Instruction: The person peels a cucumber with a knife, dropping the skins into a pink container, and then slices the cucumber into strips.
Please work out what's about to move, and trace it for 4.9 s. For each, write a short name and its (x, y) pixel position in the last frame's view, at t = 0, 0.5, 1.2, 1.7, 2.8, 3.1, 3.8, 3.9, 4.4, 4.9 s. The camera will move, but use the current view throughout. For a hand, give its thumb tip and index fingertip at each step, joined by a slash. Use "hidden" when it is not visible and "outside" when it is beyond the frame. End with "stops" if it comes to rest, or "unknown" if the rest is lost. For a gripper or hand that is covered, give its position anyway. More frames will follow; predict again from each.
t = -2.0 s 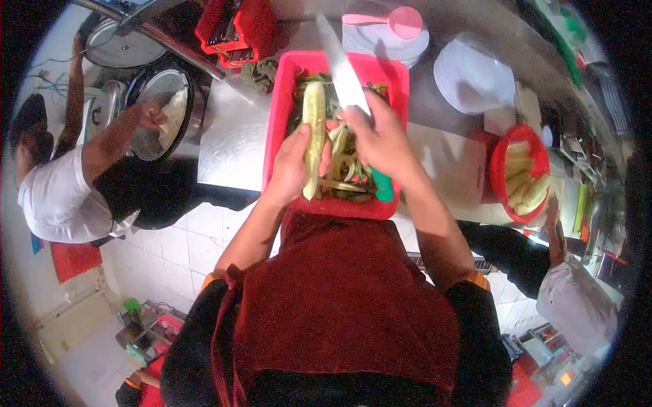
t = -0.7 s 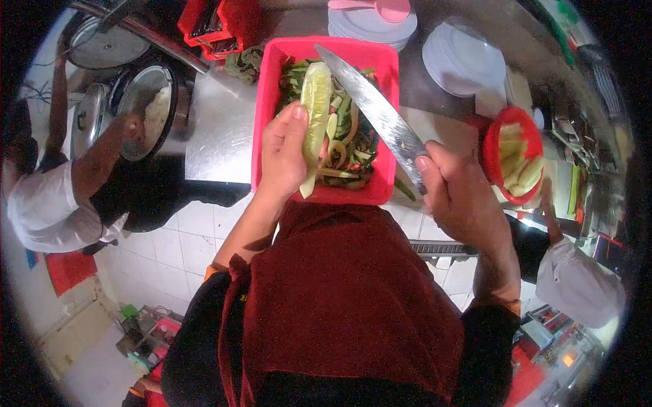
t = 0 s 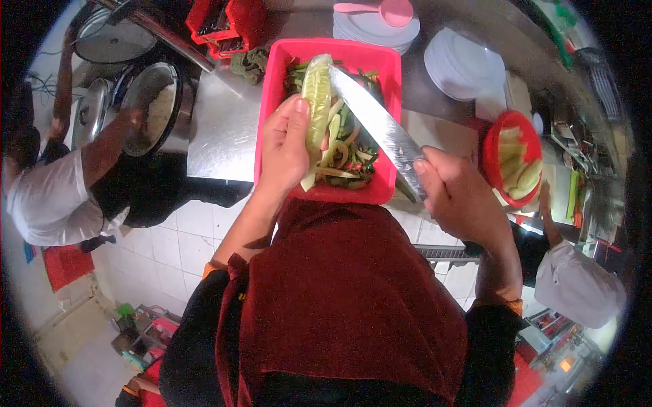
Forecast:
large knife with green handle: (397, 146) (391, 156) (384, 164) (367, 169) (368, 167) (371, 168) (430, 154) (422, 139) (410, 112) (414, 114)
peeled cucumber half: (316, 120) (325, 118) (322, 96) (300, 84) (302, 80) (305, 94) (269, 81) (292, 77) (366, 130) (347, 122)
left hand: (303, 96)/(329, 101) (308, 91)/(333, 100) (300, 74)/(329, 80) (281, 68)/(315, 79) (280, 69)/(315, 73) (268, 60)/(304, 67) (226, 69)/(258, 57) (247, 72)/(278, 57) (322, 146)/(364, 107) (328, 98)/(362, 117)
right hand: (419, 163)/(425, 171) (409, 174)/(415, 181) (396, 181)/(399, 180) (384, 192)/(389, 186) (380, 184)/(386, 182) (385, 187)/(390, 182) (440, 181)/(437, 184) (418, 147)/(413, 153) (403, 94)/(402, 91) (425, 124)/(410, 123)

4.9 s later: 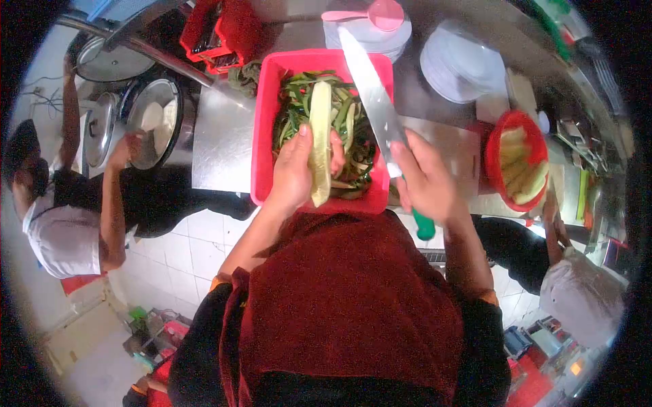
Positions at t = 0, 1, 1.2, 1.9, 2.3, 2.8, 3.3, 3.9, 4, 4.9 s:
large knife with green handle: (387, 130) (390, 149) (397, 152) (375, 175) (376, 173) (367, 180) (363, 171) stops
peeled cucumber half: (321, 142) (327, 126) (335, 129) (326, 122) (325, 112) (315, 112) (314, 102) (320, 107) stops
left hand: (300, 120)/(337, 135) (309, 106)/(344, 121) (320, 107)/(351, 125) (305, 91)/(339, 100) (299, 93)/(339, 91) (295, 98)/(327, 113) (296, 96)/(332, 100) (288, 69)/(334, 86) (288, 71)/(332, 88) (286, 79)/(326, 93)
right hand: (397, 140)/(385, 139) (406, 163)/(403, 168) (412, 167)/(409, 176) (383, 191)/(386, 191) (384, 190)/(389, 190) (376, 199)/(382, 197) (368, 188)/(375, 188) (375, 183)/(380, 186) (374, 185)/(378, 187) (365, 181)/(369, 193)

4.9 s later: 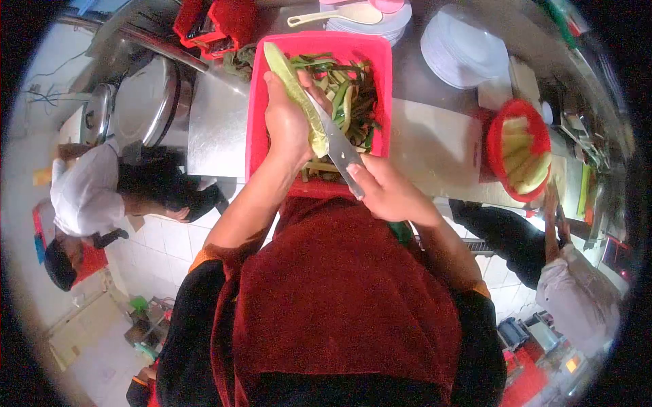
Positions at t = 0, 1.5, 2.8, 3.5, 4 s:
large knife with green handle: (346, 161) (343, 168) (337, 150) (340, 163) (350, 169)
peeled cucumber half: (298, 99) (300, 114) (278, 92) (278, 96) (259, 92)
left hand: (266, 69)/(306, 82) (265, 87)/(305, 98) (251, 88)/(283, 71) (252, 89)/(268, 84) (236, 85)/(251, 64)
right hand: (349, 170)/(354, 183) (352, 175)/(354, 192) (371, 187)/(372, 172) (368, 186)/(371, 179) (378, 199)/(381, 185)

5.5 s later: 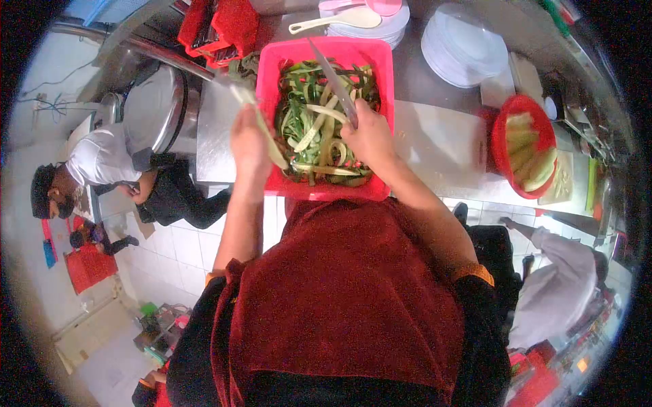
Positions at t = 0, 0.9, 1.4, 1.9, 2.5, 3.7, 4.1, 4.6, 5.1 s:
large knife with green handle: (343, 99) (393, 123) (405, 130) (403, 110) (456, 120) (453, 172) (442, 178) (472, 172) (459, 140)
peeled cucumber half: (259, 124) (334, 123) (364, 116) (375, 111) (423, 112) (433, 146) (425, 146) (439, 131) (385, 106)
left hand: (249, 103)/(264, 98) (283, 55)/(297, 61) (340, 123)/(336, 119) (364, 139)/(371, 132) (328, 125)/(325, 124) (435, 146)/(422, 151) (430, 145)/(415, 148) (446, 132)/(441, 137) (392, 108)/(394, 93)
right hand: (345, 123)/(356, 106) (365, 150)/(378, 130) (378, 144)/(391, 131) (368, 123)/(383, 107) (418, 119)/(430, 108) (448, 197)/(451, 192) (440, 200)/(444, 195) (457, 176)/(459, 176) (447, 143)/(457, 143)

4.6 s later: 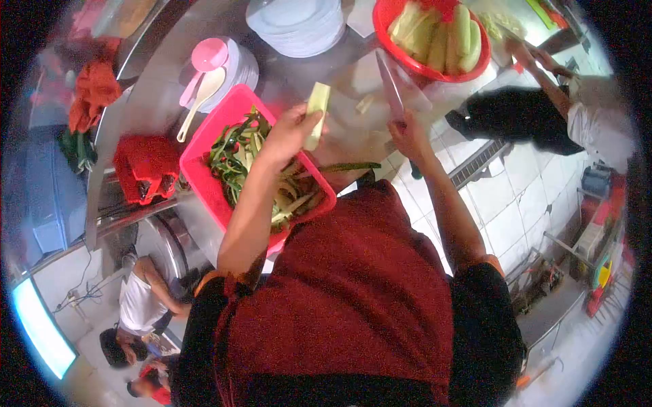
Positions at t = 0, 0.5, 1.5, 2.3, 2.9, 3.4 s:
large knife with green handle: (396, 107) (368, 88) (385, 173) (432, 220) (456, 215) (477, 150)
peeled cucumber half: (317, 115) (240, 158) (367, 105) hidden hidden hidden
peeled cucumber half: hidden hidden hidden hidden (434, 32) (381, 90)
left hand: (320, 111)/(326, 116) (242, 157)/(238, 141) (369, 112)/(372, 89) (480, 37)/(459, 18) (450, 5)/(450, 13) (362, 82)/(378, 81)
right hand: (385, 124)/(390, 120) (360, 100)/(370, 92) (386, 184)/(390, 172) (427, 233)/(431, 235) (454, 227)/(457, 228) (460, 162)/(468, 148)

